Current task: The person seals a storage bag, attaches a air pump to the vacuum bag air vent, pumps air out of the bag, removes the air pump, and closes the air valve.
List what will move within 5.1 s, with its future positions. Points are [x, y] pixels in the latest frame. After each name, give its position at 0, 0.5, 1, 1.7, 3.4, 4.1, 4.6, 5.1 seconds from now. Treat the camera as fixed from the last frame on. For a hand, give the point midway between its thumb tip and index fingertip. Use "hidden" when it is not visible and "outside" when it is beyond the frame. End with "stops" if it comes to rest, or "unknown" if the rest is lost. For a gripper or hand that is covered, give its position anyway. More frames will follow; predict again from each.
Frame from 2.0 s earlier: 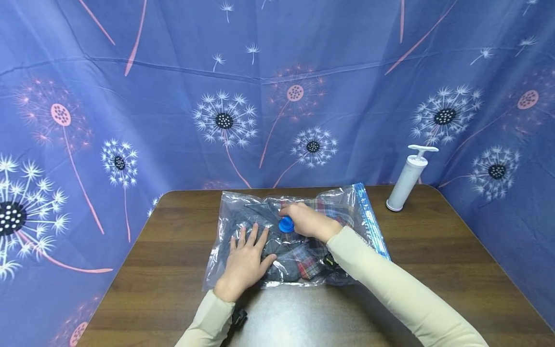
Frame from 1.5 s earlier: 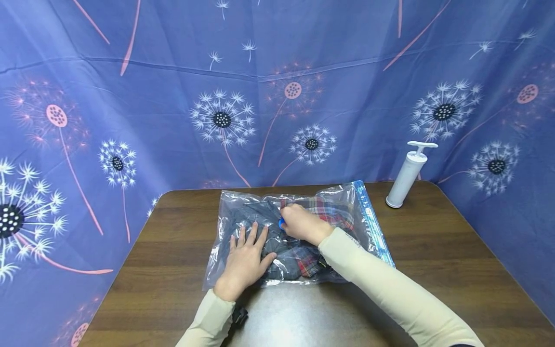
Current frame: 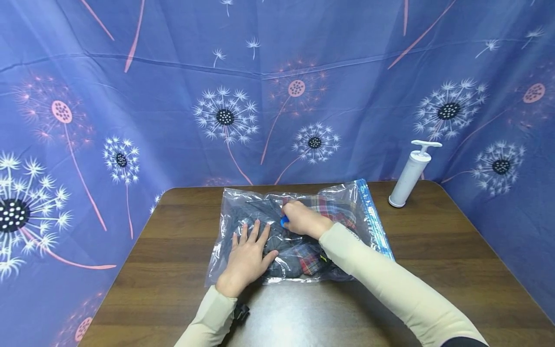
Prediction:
round blue valve cap: [284, 221] [294, 214] [363, 215] [439, 237] [443, 249] stops
right hand: [287, 222] [294, 215] [362, 216] [446, 239] [452, 252] [447, 209] [428, 174] [422, 171]

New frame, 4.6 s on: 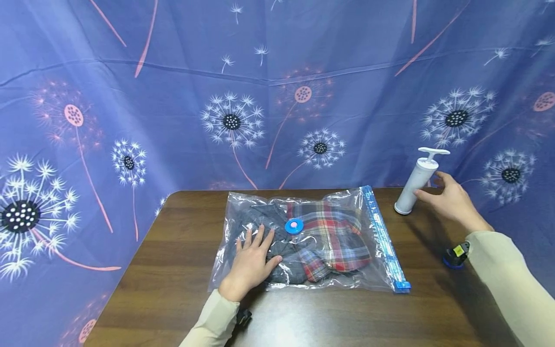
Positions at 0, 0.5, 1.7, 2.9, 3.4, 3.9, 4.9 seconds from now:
white hand air pump: [416, 184] [416, 184] [350, 151] [288, 194] [293, 200] [296, 201] [292, 195]
right hand: [435, 181] [429, 178] [356, 141] [290, 183] [296, 190] [298, 195] [293, 179]

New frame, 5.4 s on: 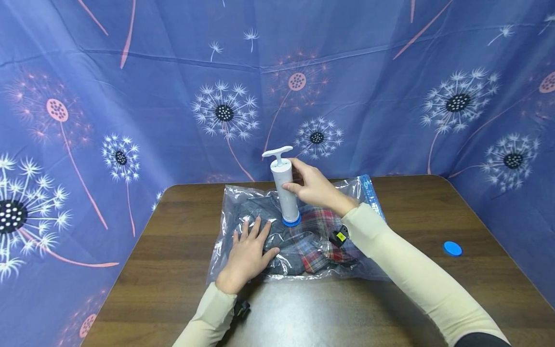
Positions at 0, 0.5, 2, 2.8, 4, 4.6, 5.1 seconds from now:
left hand: [280, 237] [280, 237] [297, 197] stops

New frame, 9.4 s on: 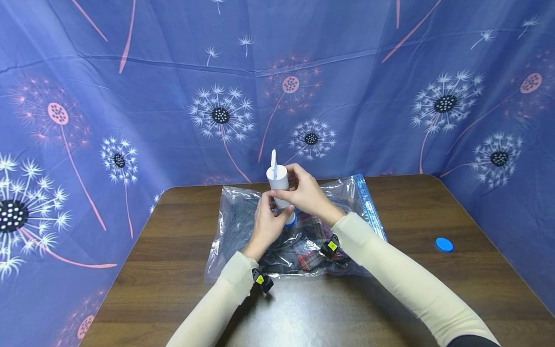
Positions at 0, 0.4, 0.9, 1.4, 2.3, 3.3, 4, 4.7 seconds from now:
left hand: [289, 200] [290, 199] [290, 201] [289, 199] [289, 201] [292, 202] [277, 226] [272, 236]

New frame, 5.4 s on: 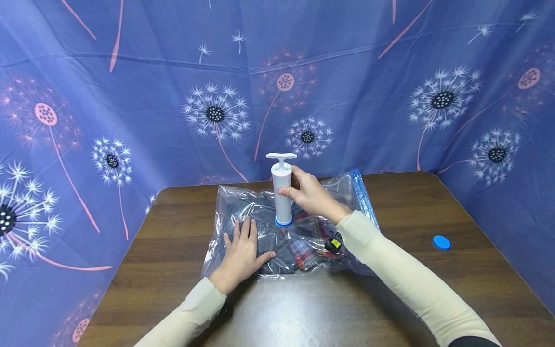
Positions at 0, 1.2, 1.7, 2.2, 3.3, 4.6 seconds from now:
left hand: [268, 238] [289, 198] [293, 197] [294, 195] [293, 198] [292, 200]
right hand: [283, 179] [280, 182] [282, 181] [281, 167] [281, 161] [278, 156]

